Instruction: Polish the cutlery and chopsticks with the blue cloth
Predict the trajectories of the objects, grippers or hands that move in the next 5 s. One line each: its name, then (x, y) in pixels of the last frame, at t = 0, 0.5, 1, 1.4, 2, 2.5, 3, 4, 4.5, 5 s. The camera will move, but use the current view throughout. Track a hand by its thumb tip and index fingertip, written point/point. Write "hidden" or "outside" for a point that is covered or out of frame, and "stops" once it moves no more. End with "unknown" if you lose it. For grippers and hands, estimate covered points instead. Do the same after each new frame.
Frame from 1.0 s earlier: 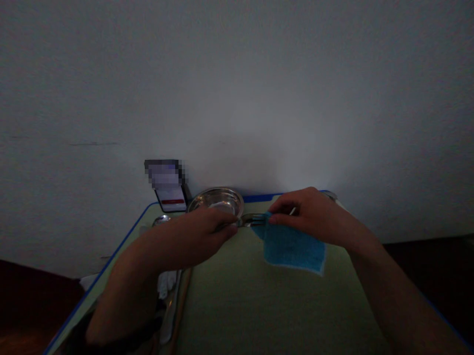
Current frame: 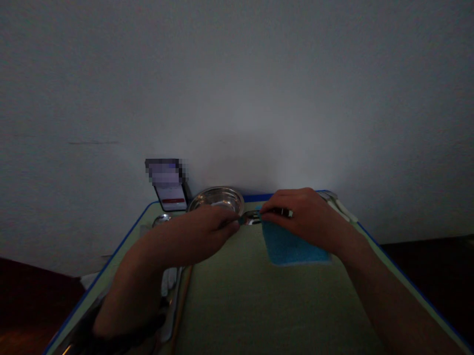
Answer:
blue cloth: (293, 244) (305, 235) (296, 236) (286, 243) (280, 242) (290, 233) (273, 242) (267, 248) (263, 243) (266, 249)
white-handled fork: (240, 220) (241, 225) (239, 225) (241, 229) (242, 222) (252, 213) (252, 222) (254, 257) (252, 252) (241, 235)
left hand: (241, 226)/(236, 236) (242, 230)/(235, 244) (240, 231)/(234, 243) (244, 234)/(235, 251) (246, 227)/(242, 237) (253, 221)/(247, 228) (259, 223)/(249, 235) (259, 268)/(264, 260) (256, 260)/(254, 287) (229, 240)/(236, 247)
right hand: (265, 215)/(261, 215) (287, 198)/(282, 197) (279, 201)/(274, 202) (263, 218)/(259, 217) (269, 233)/(249, 215) (273, 209)/(272, 211) (268, 218)/(264, 223) (262, 232)/(259, 227) (266, 219)/(269, 232) (266, 231)/(260, 230)

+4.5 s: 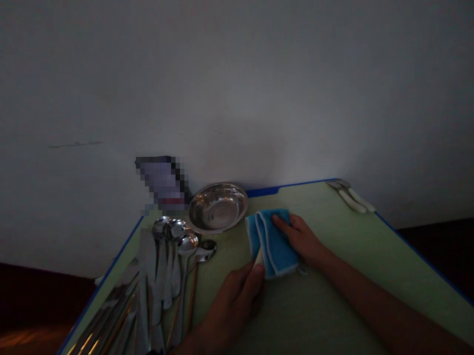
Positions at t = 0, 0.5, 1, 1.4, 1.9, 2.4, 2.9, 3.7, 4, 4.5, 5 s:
blue cloth: (272, 243) (276, 250) (280, 271) (279, 270) (287, 281) (290, 283) stops
white-handled fork: (260, 255) (246, 237) (253, 254) (252, 256) (251, 258) (256, 260) (257, 261) stops
left hand: (266, 265)/(265, 295) (233, 244)/(242, 249) (245, 259)/(244, 262) (246, 253)/(241, 266) (241, 249)/(246, 259) (249, 254)/(255, 266) (253, 257)/(257, 268) (252, 255)/(259, 267) (252, 255)/(258, 267) (253, 258)/(259, 271) (253, 259)/(258, 271)
right hand: (273, 217)/(277, 230) (275, 230)/(267, 228) (268, 252)/(263, 242) (271, 246)/(262, 241) (284, 261)/(261, 243) (275, 251)/(262, 243) (278, 255)/(262, 243) (280, 256)/(263, 243) (278, 255)/(263, 243) (278, 256)/(263, 243) (276, 251)/(264, 242)

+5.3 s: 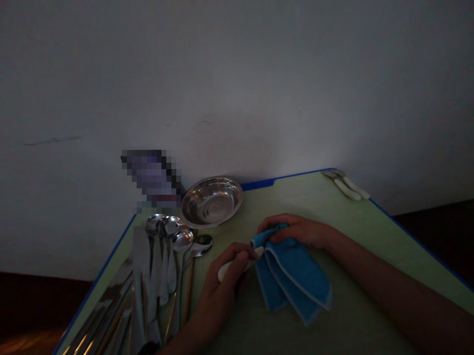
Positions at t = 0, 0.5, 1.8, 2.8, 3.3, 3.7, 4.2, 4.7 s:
blue cloth: (290, 272) (291, 271) (273, 243) (270, 232) (269, 234) (268, 220) (266, 227) (265, 223)
white-handled fork: (256, 253) (256, 257) (251, 248) (259, 257) (258, 254) (268, 262) (260, 265) (259, 266)
left hand: (249, 252)/(255, 264) (239, 253)/(250, 251) (238, 254)/(247, 257) (262, 263)/(270, 255) (260, 260)/(258, 241) (268, 271)/(272, 262) (254, 257)/(266, 262) (256, 259)/(265, 263)
right hand: (271, 244)/(259, 235) (273, 246)/(260, 234) (272, 208)/(262, 203) (271, 209)/(265, 204) (271, 221)/(263, 221) (271, 204)/(264, 206) (269, 214)/(261, 211) (268, 216)/(258, 212)

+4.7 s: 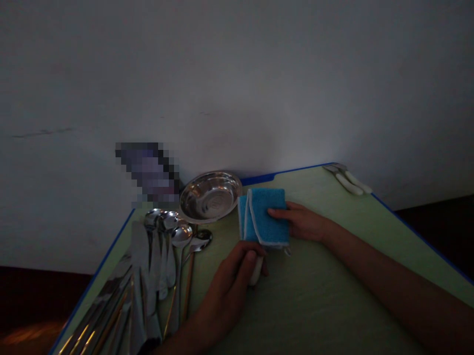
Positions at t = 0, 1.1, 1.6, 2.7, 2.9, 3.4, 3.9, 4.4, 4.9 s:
blue cloth: (264, 218) (266, 210) (263, 207) (266, 205) (266, 204) (266, 206) (265, 201) stops
white-handled fork: (258, 261) (272, 247) (269, 242) (266, 235) (267, 237) (268, 236) (260, 231) (263, 235) (260, 232)
left hand: (255, 254)/(264, 258) (282, 295)/(281, 273) (276, 285)/(277, 267) (268, 271)/(273, 260) (270, 273)/(275, 262) (269, 276)/(275, 261) (263, 262)/(266, 251) (262, 262)/(269, 256) (257, 258)/(265, 254)
right hand: (268, 211)/(258, 207) (266, 210)/(260, 204) (267, 208)/(260, 207) (267, 210)/(261, 206) (269, 200)/(262, 200) (267, 212)/(262, 206) (270, 202)/(264, 203) (270, 201)/(265, 202) (269, 208)/(263, 204)

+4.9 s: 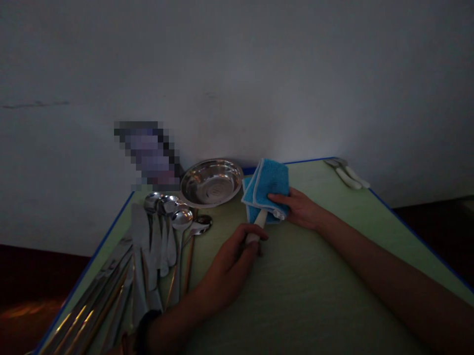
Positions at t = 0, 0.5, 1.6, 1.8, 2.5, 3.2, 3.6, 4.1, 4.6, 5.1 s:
blue cloth: (267, 190) (269, 190) (278, 230) (278, 226) (272, 186) (269, 183) (269, 182) (270, 184) (274, 192) (274, 192)
white-handled fork: (261, 219) (250, 217) (254, 230) (254, 238) (250, 211) (246, 206) (249, 209) (250, 208) (262, 225) (266, 226)
left hand: (257, 242)/(265, 239) (233, 233)/(240, 233) (243, 232)/(248, 226) (251, 236)/(254, 243) (231, 224)/(238, 213) (243, 229)/(242, 207) (247, 232)/(245, 208) (246, 231)/(244, 209) (260, 250)/(264, 218) (244, 258)/(240, 210)
right hand: (270, 196)/(264, 193) (271, 192)/(264, 189) (277, 240)/(266, 230) (276, 231)/(266, 227) (278, 183)/(272, 185) (277, 182)/(266, 184) (277, 181)/(265, 182) (279, 181)/(267, 181) (274, 198)/(267, 192) (273, 196)/(269, 192)

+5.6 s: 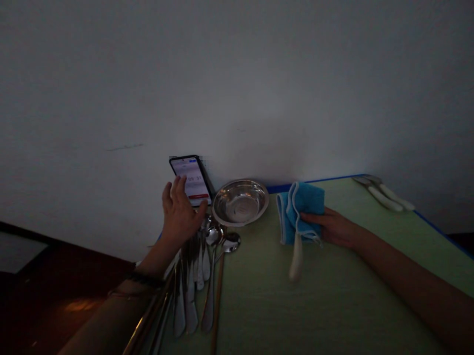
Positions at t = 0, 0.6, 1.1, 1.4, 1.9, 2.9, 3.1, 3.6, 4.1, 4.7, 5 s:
blue cloth: (301, 212) (302, 212) (305, 203) (300, 205) (300, 204) (295, 226) (300, 239) (302, 246) stops
white-handled fork: (298, 246) (302, 247) (302, 236) (300, 239) (296, 234) (278, 207) (285, 208) (344, 168) (352, 192) (367, 188) (369, 189)
left hand: (208, 201)/(186, 176) (219, 207)/(211, 186) (294, 254)/(293, 244) (301, 265)/(298, 243) (297, 266)/(305, 245) (274, 244)/(283, 233) (284, 250)/(295, 237) (300, 264)/(305, 242) (299, 262)/(304, 246) stops
right hand: (300, 216)/(294, 212) (300, 215)/(295, 210) (305, 206)/(301, 204) (301, 209)/(294, 206) (300, 205)/(295, 203) (298, 212)/(293, 199) (298, 210)/(290, 204) (337, 176)/(334, 179) (350, 198)/(355, 195) (361, 194)/(370, 194) (364, 194)/(372, 193)

